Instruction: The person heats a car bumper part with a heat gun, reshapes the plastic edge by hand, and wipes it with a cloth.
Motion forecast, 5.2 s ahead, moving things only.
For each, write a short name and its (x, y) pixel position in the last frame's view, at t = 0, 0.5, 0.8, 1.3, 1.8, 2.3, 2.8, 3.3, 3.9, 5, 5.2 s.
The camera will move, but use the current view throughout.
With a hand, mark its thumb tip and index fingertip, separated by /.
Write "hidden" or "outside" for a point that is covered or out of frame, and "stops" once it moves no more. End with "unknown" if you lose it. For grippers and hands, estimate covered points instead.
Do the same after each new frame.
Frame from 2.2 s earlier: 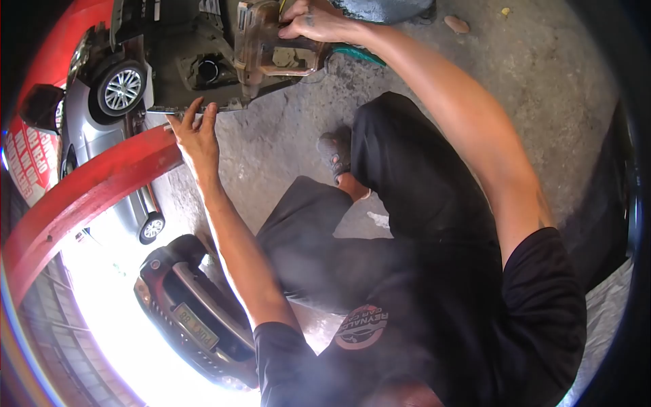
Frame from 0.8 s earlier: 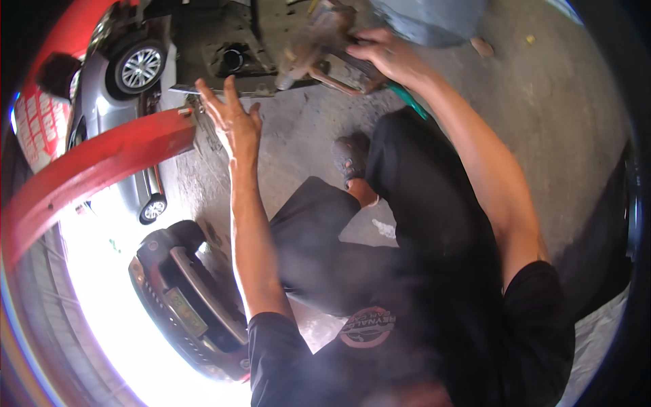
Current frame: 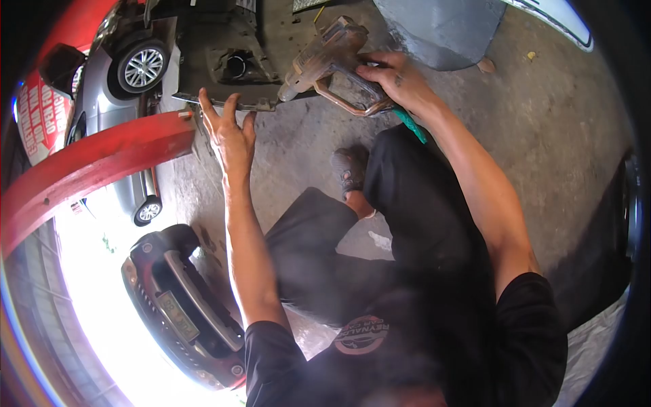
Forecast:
worn heat gun with green cord: (330, 59) (287, 44) (265, 38) (255, 42) (249, 42) (246, 46) (302, 51) (331, 62) (338, 69) (258, 46) (253, 44)
right hand: (361, 69)/(350, 68) (305, 35)/(313, 22) (281, 25)/(292, 13) (261, 27)/(276, 19) (255, 29)/(275, 24) (251, 28)/(278, 27) (322, 65)/(327, 45) (352, 76)/(353, 69) (359, 84)/(366, 76) (278, 30)/(292, 19) (269, 30)/(284, 29)

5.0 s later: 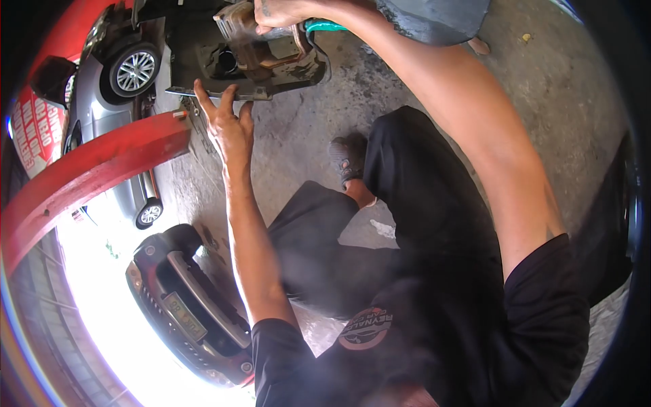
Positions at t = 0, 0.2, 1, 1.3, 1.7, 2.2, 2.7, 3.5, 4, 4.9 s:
worn heat gun with green cord: (247, 38) (242, 37) (242, 34) (242, 34) (246, 33) (249, 31) (267, 27) (398, 84) stops
left hand: (250, 103)/(236, 86) (250, 103)/(236, 85) (252, 104)/(238, 84) (253, 106)/(238, 84) (255, 105)/(238, 83) (259, 107)/(236, 83) (262, 104)/(237, 81) (263, 102)/(230, 72) (265, 99)/(227, 75) (264, 103)/(233, 82)
right hand: (267, 20)/(280, 9) (257, 21)/(273, 19) (252, 22)/(266, 19) (251, 24)/(263, 17) (252, 25)/(260, 15) (255, 28)/(260, 14) (275, 36)/(277, 16) (422, 99)/(415, 101) (379, 81)/(373, 74) (289, 101)/(273, 89)

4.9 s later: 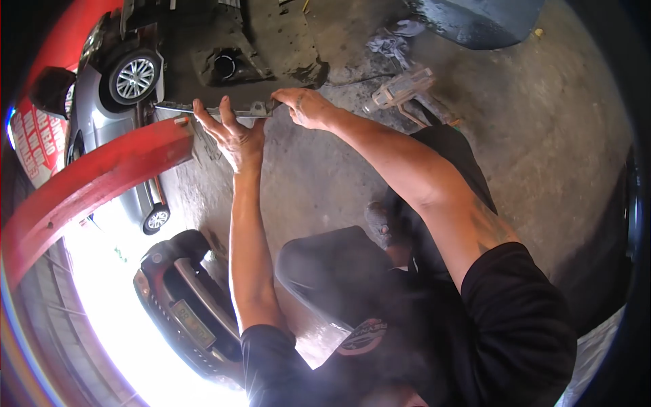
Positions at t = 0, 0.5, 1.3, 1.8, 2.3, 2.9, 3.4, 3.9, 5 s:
left hand: (264, 112)/(226, 94) (260, 110)/(224, 96) (262, 107)/(225, 94) (261, 115)/(224, 98) (259, 119)/(231, 101) (254, 115)/(238, 108) (251, 112)/(242, 110) (250, 113)/(242, 110) (252, 119)/(239, 114)
right hand: (291, 108)/(273, 96) (285, 108)/(272, 94) (283, 106)/(273, 93) (273, 112)/(273, 95) (268, 111)/(272, 95) (270, 108)/(276, 98) (271, 106)/(277, 96) (270, 106)/(275, 94) (275, 110)/(272, 97)

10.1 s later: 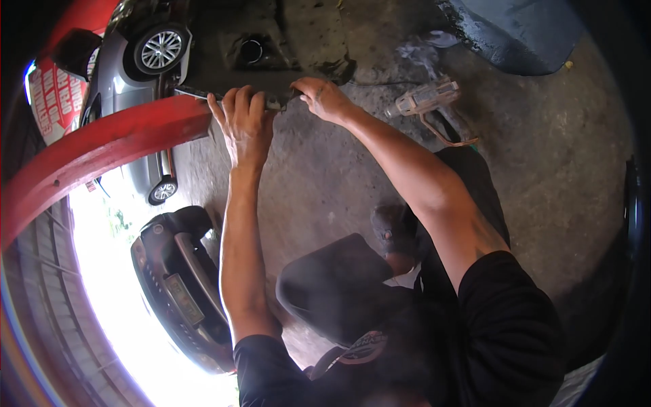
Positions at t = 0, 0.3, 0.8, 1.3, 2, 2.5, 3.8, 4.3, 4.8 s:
black plastic car bumper part: (247, 40) (242, 54) (240, 63) (241, 63) (247, 53) (245, 52) (245, 45) stops

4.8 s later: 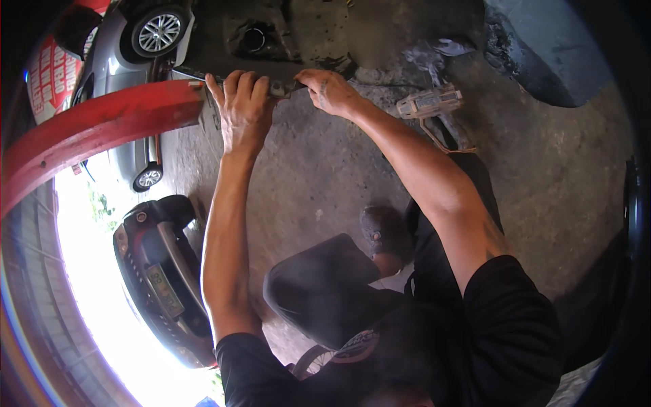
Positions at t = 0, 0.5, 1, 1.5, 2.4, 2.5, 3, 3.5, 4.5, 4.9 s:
black plastic car bumper part: (250, 32) (243, 42) (240, 41) (236, 45) (249, 24) (252, 24) (256, 21) (254, 21) (237, 40) (224, 38)
grey cloth rag: (426, 57) (426, 57) (423, 63) (282, 72) (326, 88) (302, 89) (324, 84) (305, 89) (285, 81) (308, 83)
left hand: (275, 97)/(267, 77) (270, 92)/(267, 71) (271, 91)/(269, 73) (277, 88)/(271, 77) (273, 88)/(270, 70) (271, 85)/(267, 67) (268, 88)/(269, 69) (263, 88)/(268, 66) (264, 90)/(258, 72) (273, 82)/(261, 64)
right hand: (311, 87)/(297, 76) (424, 56)/(409, 37) (430, 55)/(429, 42) (282, 77)/(279, 74) (327, 80)/(327, 74) (306, 82)/(309, 82) (317, 85)/(324, 82) (301, 87)/(308, 82) (292, 80)/(280, 78) (308, 62)/(300, 57)

